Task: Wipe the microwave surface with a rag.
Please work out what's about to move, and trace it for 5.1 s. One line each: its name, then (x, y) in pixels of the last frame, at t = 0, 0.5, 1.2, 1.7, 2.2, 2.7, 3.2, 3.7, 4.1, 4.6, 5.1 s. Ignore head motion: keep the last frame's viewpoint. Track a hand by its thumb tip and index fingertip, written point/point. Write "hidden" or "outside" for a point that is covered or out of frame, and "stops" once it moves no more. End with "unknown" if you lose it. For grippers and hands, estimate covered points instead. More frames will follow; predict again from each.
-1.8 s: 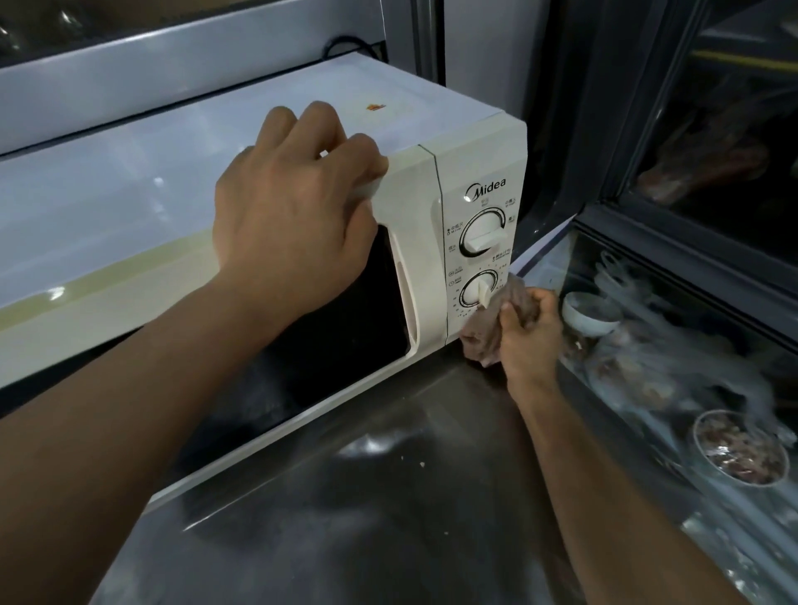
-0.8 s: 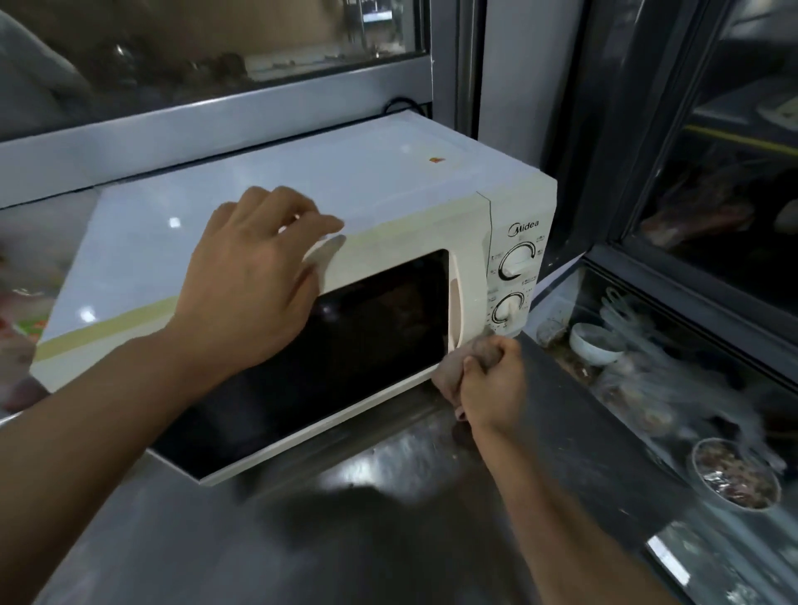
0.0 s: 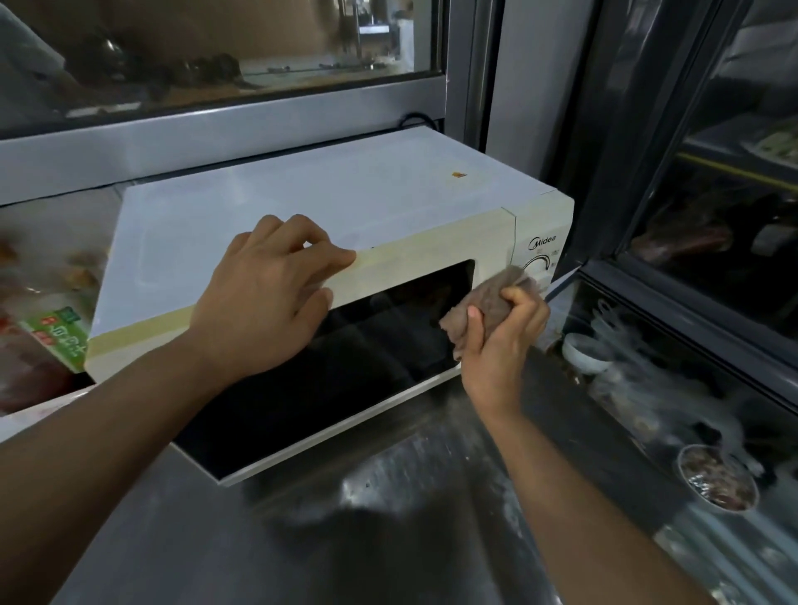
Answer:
brown cleaning rag: (483, 308) (455, 380) (400, 405) (438, 389) (377, 418) (333, 440) (358, 427) (217, 496) (247, 482) (135, 448) (122, 402)
left hand: (327, 285)/(345, 253) (327, 288)/(342, 254) (323, 286)/(344, 247) (291, 254)/(316, 231) (148, 336)/(177, 307) (155, 332)/(183, 303) (157, 334)/(182, 301) (74, 342)/(126, 321) (63, 361)/(137, 322) (45, 359)/(130, 318) (26, 368)/(121, 322)
right hand: (474, 304)/(498, 291) (455, 366)/(480, 361) (412, 395)/(422, 387) (454, 375)/(461, 368) (384, 412)/(385, 398) (337, 434)/(342, 418) (366, 434)/(362, 418) (229, 500)/(223, 484) (270, 476)/(249, 475) (134, 437)/(144, 419) (117, 382)/(125, 381)

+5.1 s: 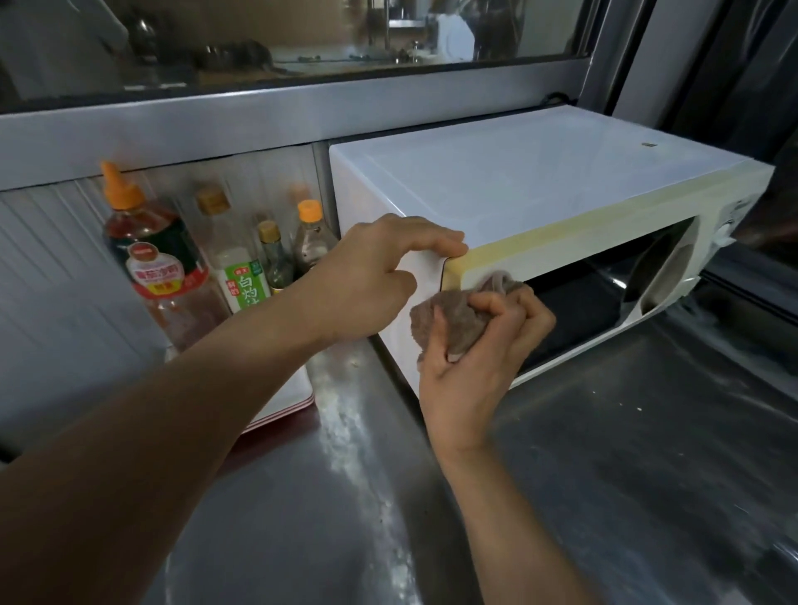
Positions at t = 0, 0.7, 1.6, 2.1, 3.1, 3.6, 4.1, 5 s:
brown cleaning rag: (459, 318) (452, 333) (467, 333) (561, 294) (503, 360) (538, 360) (535, 367) (616, 321)
left hand: (389, 282)/(465, 246) (393, 293)/(461, 248) (427, 294)/(463, 256) (479, 264)/(465, 257) (465, 268)/(461, 258) (460, 268)/(463, 256) (466, 268)/(463, 259) (615, 211)/(604, 202)
right hand: (446, 302)/(471, 297) (436, 312)/(474, 306) (454, 319)/(491, 299) (562, 326)/(582, 283) (485, 368)/(518, 340) (532, 380)/(537, 359) (534, 384)/(532, 365) (618, 332)/(621, 316)

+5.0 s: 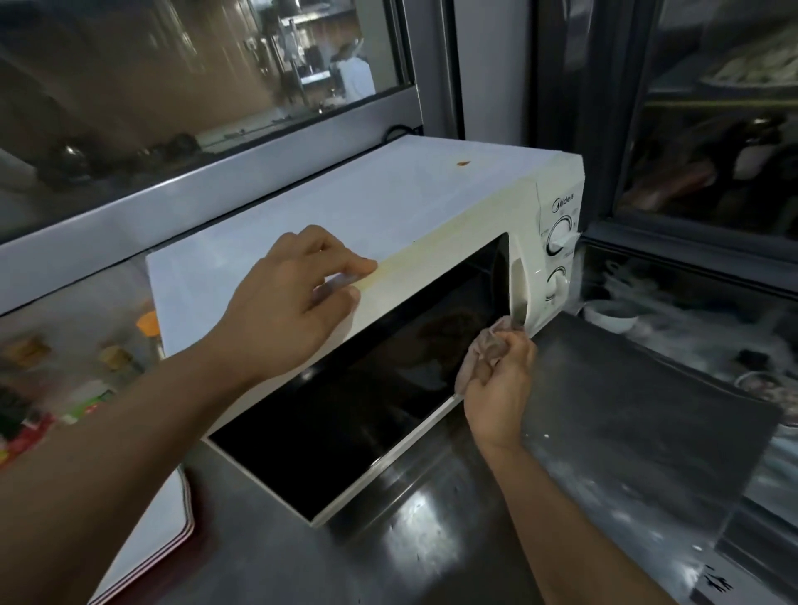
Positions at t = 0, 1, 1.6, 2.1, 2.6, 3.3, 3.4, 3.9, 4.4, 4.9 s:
brown cleaning rag: (486, 351) (450, 297) (427, 336) (426, 408) (322, 403) (392, 422) (426, 401) (481, 374) (395, 459) (307, 555)
left hand: (356, 279)/(376, 258) (352, 278)/(378, 256) (353, 281)/(377, 255) (350, 282)/(378, 258) (338, 279)/(376, 257) (339, 280)/(376, 257) (339, 279)/(376, 258) (341, 280)/(367, 269) (220, 368)/(254, 342) (191, 393)/(246, 346)
right hand: (492, 362)/(490, 343) (442, 317)/(462, 270) (421, 351)/(437, 311) (421, 417)/(444, 390) (315, 403)/(326, 373) (381, 441)/(390, 403) (424, 411)/(427, 380) (474, 392)/(485, 362) (392, 481)/(400, 437) (304, 551)/(303, 514)

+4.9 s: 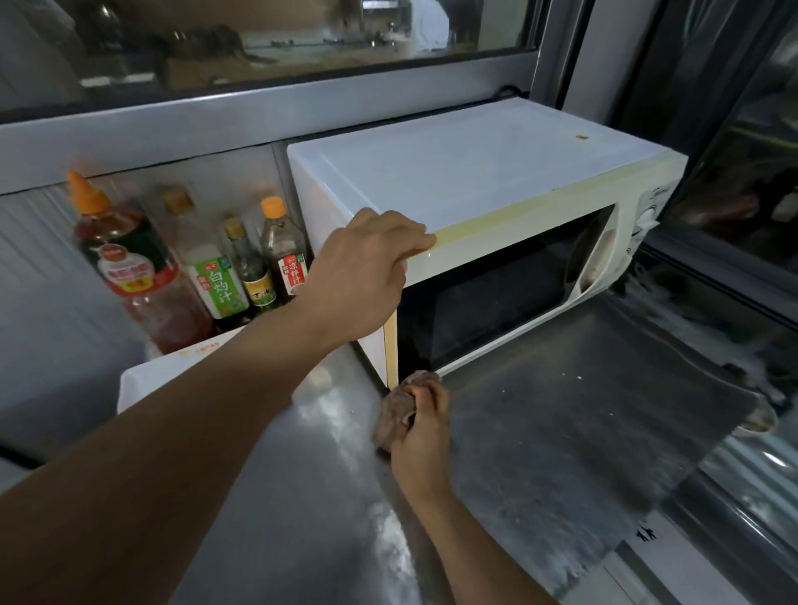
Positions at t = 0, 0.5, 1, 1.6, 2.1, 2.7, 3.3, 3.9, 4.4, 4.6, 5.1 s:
brown cleaning rag: (399, 412) (434, 429) (447, 421) (349, 417) (340, 373) (386, 236) (383, 275) (382, 326) (361, 279) (346, 256) (339, 257)
left hand: (391, 257)/(428, 235) (391, 279)/(429, 235) (265, 427)/(285, 334) (122, 477)/(149, 376) (111, 365)/(155, 289) (272, 244)/(299, 186) (290, 210)/(318, 158) (304, 218)/(322, 162) (297, 226)/(322, 162) (287, 222)/(322, 162) (265, 180)/(311, 146)
right hand: (397, 409)/(399, 383) (445, 420)/(431, 395) (467, 408)/(440, 391) (356, 405)/(340, 368) (326, 373)/(341, 345) (374, 271)/(368, 247) (364, 320)/(369, 283) (382, 374)/(359, 324) (352, 325)/(341, 286) (335, 297)/(332, 262) (326, 292)/(339, 270)

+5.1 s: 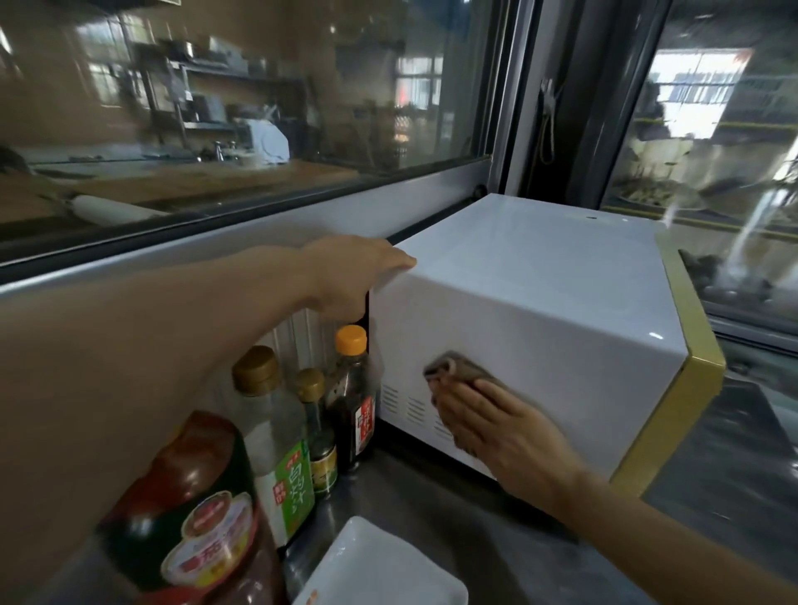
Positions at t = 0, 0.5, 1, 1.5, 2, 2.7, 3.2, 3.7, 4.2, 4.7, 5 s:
brown cleaning rag: (456, 378) (424, 337) (400, 329) (402, 349) (465, 341) (536, 440) (654, 413) (631, 410) (457, 404) (429, 403) (473, 434)
left hand: (362, 305)/(417, 253) (353, 312)/(406, 246) (347, 312)/(401, 251) (352, 310)/(407, 252) (398, 343)/(431, 259) (410, 371)/(444, 267) (419, 370)/(441, 268) (415, 367)/(445, 268) (393, 352)/(447, 269) stops
right hand: (470, 429)/(451, 395) (441, 397)/(411, 357) (409, 394)/(379, 351) (406, 404)/(375, 361) (472, 399)/(445, 348) (558, 499)/(512, 445) (621, 447)/(635, 394) (606, 442)/(615, 390) (464, 449)/(430, 413) (430, 457)/(399, 415) (495, 471)/(452, 434)

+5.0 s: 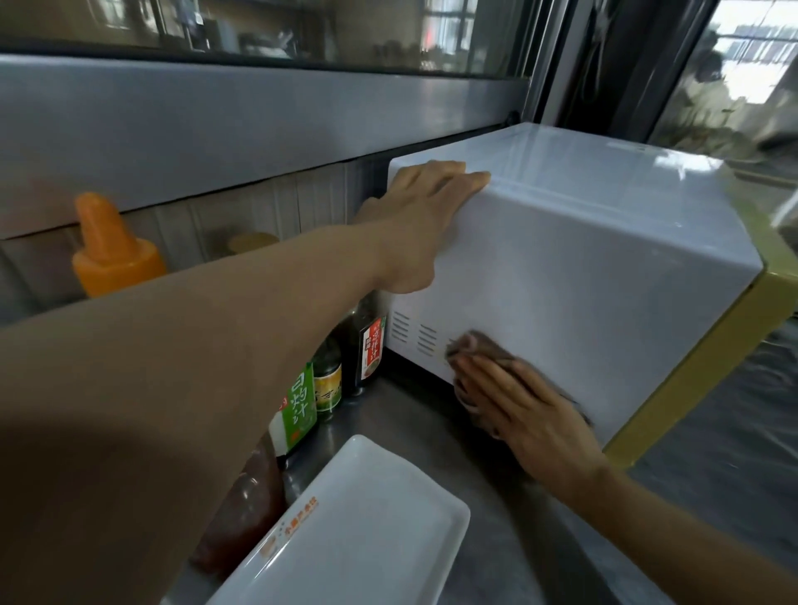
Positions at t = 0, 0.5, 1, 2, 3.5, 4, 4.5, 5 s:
brown cleaning rag: (486, 365) (416, 330) (566, 426) (662, 476) (622, 444) (629, 460) (741, 458) outside
left hand: (405, 263)/(480, 172) (413, 269)/(478, 172) (424, 275)/(477, 175) (512, 303)/(563, 205) (518, 299)/(565, 204) (525, 303)/(556, 210) (574, 417)/(601, 289) unknown
right hand: (506, 404)/(465, 364) (423, 381)/(387, 346) (602, 473)/(546, 430) (675, 543)/(632, 484) (625, 430)/(621, 427) (653, 487)/(644, 432) (763, 487)/(746, 419) unknown

